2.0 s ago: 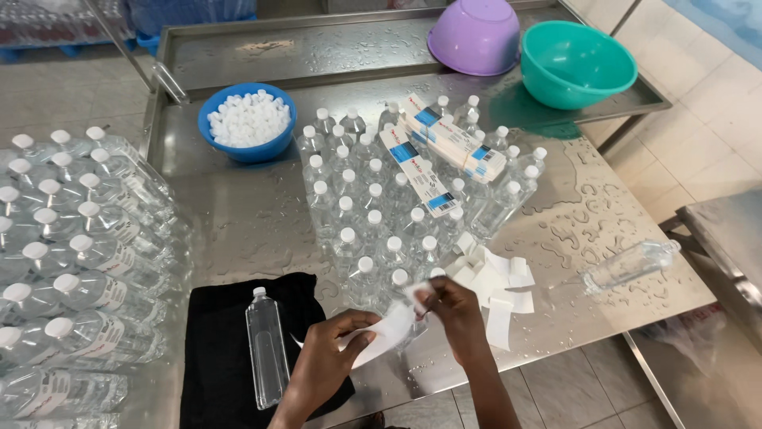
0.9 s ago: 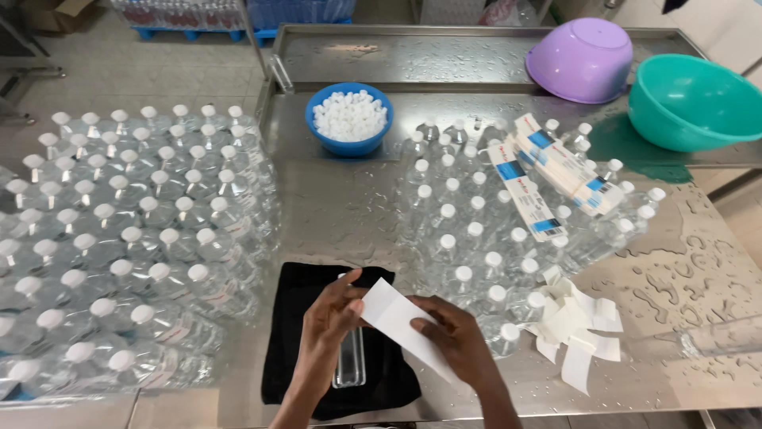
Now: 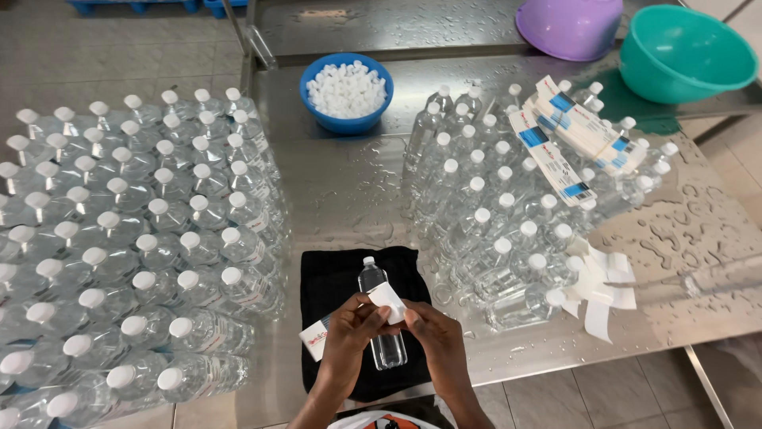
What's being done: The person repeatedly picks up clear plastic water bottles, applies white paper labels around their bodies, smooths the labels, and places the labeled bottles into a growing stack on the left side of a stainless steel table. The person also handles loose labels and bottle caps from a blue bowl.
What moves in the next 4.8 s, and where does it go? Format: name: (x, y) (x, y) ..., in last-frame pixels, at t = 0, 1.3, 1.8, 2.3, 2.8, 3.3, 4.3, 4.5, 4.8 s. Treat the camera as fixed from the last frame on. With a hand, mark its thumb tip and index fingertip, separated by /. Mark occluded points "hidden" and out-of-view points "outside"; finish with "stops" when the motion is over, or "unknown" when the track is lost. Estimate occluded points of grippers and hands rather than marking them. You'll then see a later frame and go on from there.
white and blue bottle label: (357, 316) (464, 347) (455, 382) (425, 386) (431, 359) (426, 377) (390, 328) (383, 322) (389, 322)
long white backing paper strip: hidden (475, 297) (556, 239) (610, 270) (615, 298) (608, 308) stops
left hand: (388, 316)/(389, 313) (450, 380)/(439, 382) (368, 415)/(405, 398) (396, 389)/(388, 395) (393, 399)/(403, 381) (377, 395)/(382, 387) (340, 346)/(349, 373) (341, 332)/(373, 309) (348, 329)/(380, 307)
right hand: (410, 321)/(395, 311) (493, 308)/(472, 307) (560, 254)/(547, 270) (636, 268)/(621, 276) (638, 282)/(643, 275) (489, 359)/(453, 340) (453, 333)/(434, 326) (446, 325)/(430, 319) (440, 325)/(426, 311)

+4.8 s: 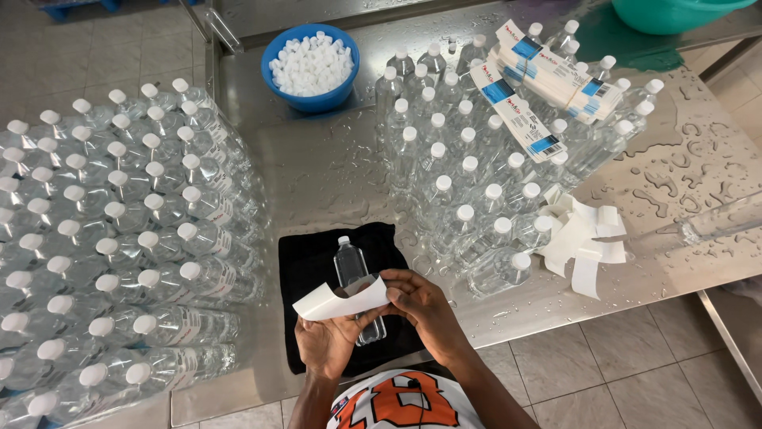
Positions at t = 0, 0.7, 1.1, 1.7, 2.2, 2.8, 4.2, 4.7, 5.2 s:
white and blue bottle label: (343, 300) (347, 310) (351, 303) (355, 303) (357, 285) (379, 276) (369, 272) (381, 272) (384, 273)
left hand: (305, 311)/(336, 286) (322, 316)/(342, 297) (319, 314)/(337, 288) (313, 307)/(337, 289) (274, 299)/(283, 305) (295, 307)/(334, 290) (387, 302)/(394, 298) (401, 303)/(401, 301) (403, 301)/(404, 302)
right hand: (391, 299)/(381, 286) (391, 313)/(377, 309) (400, 304)/(388, 297) (404, 304)/(382, 287) (429, 276)/(426, 267) (429, 270)/(428, 265) (404, 309)/(401, 297) (414, 306)/(408, 297) (416, 305)/(411, 297)

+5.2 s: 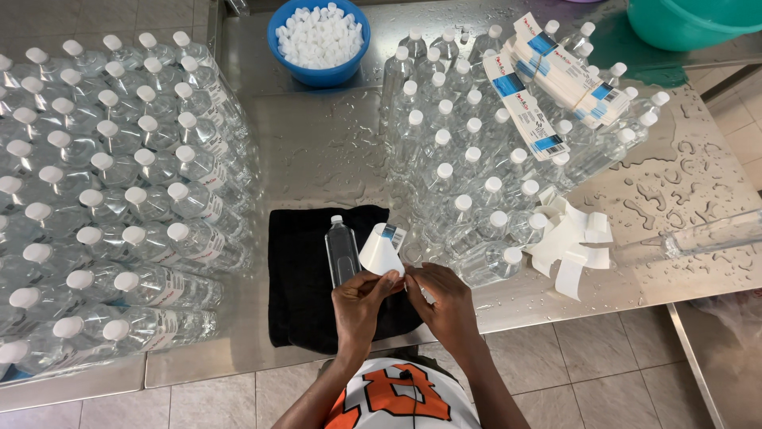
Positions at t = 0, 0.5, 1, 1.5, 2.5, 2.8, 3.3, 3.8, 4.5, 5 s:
white and blue bottle label: (381, 253) (383, 248) (363, 248) (372, 247) (377, 254) (386, 266) (368, 262) (325, 259) (359, 276) (341, 283)
short white backing paper piece: hidden hidden hidden hidden (418, 273) (444, 264) (603, 253) hidden hidden hidden
left hand: (398, 282)/(398, 283) (392, 279)/(393, 273) (400, 284)/(395, 272) (406, 286)/(397, 279) (403, 286)/(399, 271) (405, 294)/(402, 277) (386, 295)/(361, 260) (341, 304)/(342, 278) (317, 344)/(308, 319) (310, 288)/(320, 289)
right hand: (410, 287)/(406, 279) (409, 286)/(406, 272) (416, 289)/(409, 279) (421, 287)/(410, 278) (432, 277)/(425, 276) (465, 273)/(459, 272) (631, 255)/(622, 243) (419, 295)/(408, 274) (363, 279)/(362, 281) (363, 279)/(366, 273)

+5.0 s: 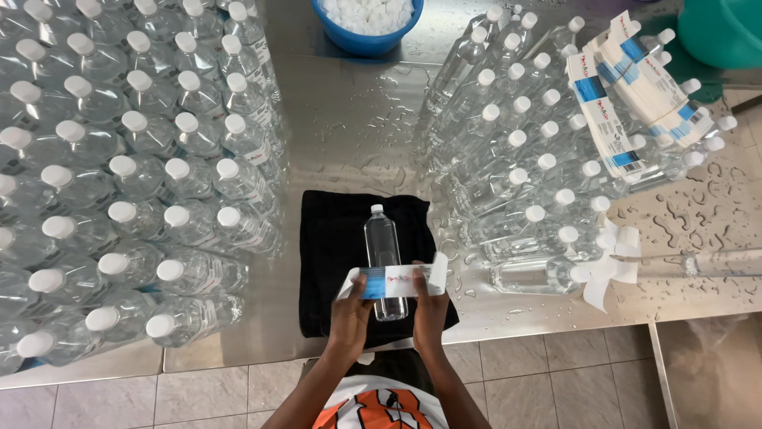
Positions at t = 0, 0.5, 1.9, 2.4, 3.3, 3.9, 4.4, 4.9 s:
clear water bottle with white cap: (385, 260) (385, 260) (385, 260) (390, 235) (389, 247) stops
white and blue bottle label: (393, 281) (387, 239) (384, 234) (393, 219) (385, 257) (380, 262) (377, 264) (376, 267)
left hand: (363, 285)/(368, 285) (356, 239)/(352, 239) (357, 227)/(352, 237) (363, 207)/(371, 209) (376, 273)/(350, 220) (399, 275)/(385, 232) (404, 274)/(387, 230) (403, 268)/(379, 226)
right hand: (418, 279)/(416, 272) (413, 232)/(413, 236) (400, 225)/(406, 234) (421, 203)/(418, 206) (428, 257)/(424, 245) (405, 284)/(423, 255) (438, 255)/(433, 222) (435, 229)/(406, 206)

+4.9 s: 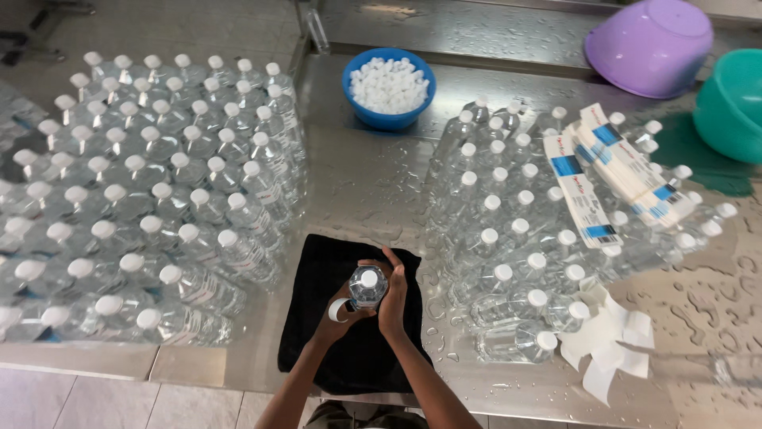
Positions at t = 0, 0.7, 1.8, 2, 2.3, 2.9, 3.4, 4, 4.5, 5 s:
clear water bottle with white cap: (367, 287) (366, 285) (367, 287) (364, 283) (365, 285) (365, 290) (362, 290) (364, 294) (272, 307) (227, 296)
white and blue bottle label: (351, 306) (350, 303) (350, 290) (348, 285) (359, 293) (358, 300) (353, 296) (357, 301) (268, 314) (239, 301)
left hand: (380, 313)/(365, 271) (379, 314)/(363, 269) (374, 315)/(349, 293) (368, 311)/(344, 284) (350, 302)/(346, 268) (338, 257)/(380, 246) (384, 244)/(422, 259) (392, 235)/(409, 240) (250, 381)/(257, 367) (257, 355)/(271, 348)
right hand: (404, 273)/(385, 252) (405, 249)/(366, 242) (354, 323)/(365, 297) (354, 319)/(367, 292) (354, 315)/(369, 288) (350, 315)/(378, 278) (350, 318)/(374, 282) (347, 321)/(370, 284) (260, 333)/(279, 304) (226, 321)/(266, 284)

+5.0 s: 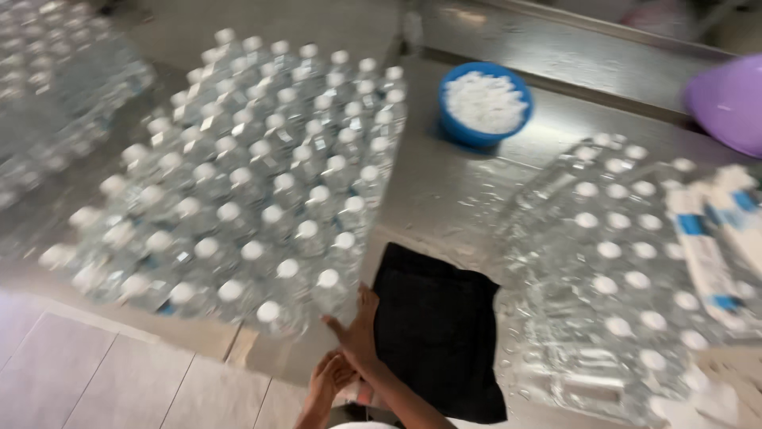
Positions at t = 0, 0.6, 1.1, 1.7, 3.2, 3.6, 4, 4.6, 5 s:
clear water bottle with white cap: (577, 290) (577, 290) (577, 290) (536, 280) (460, 329) stops
white and blue bottle label: (704, 250) (704, 250) (704, 250) (706, 249) (529, 346) (521, 358) (563, 380) outside (641, 416)
short white backing paper piece: hidden hidden hidden hidden hidden hidden (602, 365) (674, 403) (742, 400)
left hand: (340, 356)/(352, 352) (497, 374)/(516, 365) (561, 315)/(587, 274) (545, 298)/(513, 255) (561, 344)/(568, 325) (544, 356)/(548, 343) (579, 380)/(583, 369) outside (638, 412)/(660, 383)
right hand: (326, 321)/(363, 290) (528, 388)/(493, 345) (707, 369)/(703, 343) (732, 328)/(727, 311) (602, 355)/(602, 332) (550, 376)/(563, 350) (608, 391)/(601, 372) (708, 423)/(696, 412) (756, 416)/outside

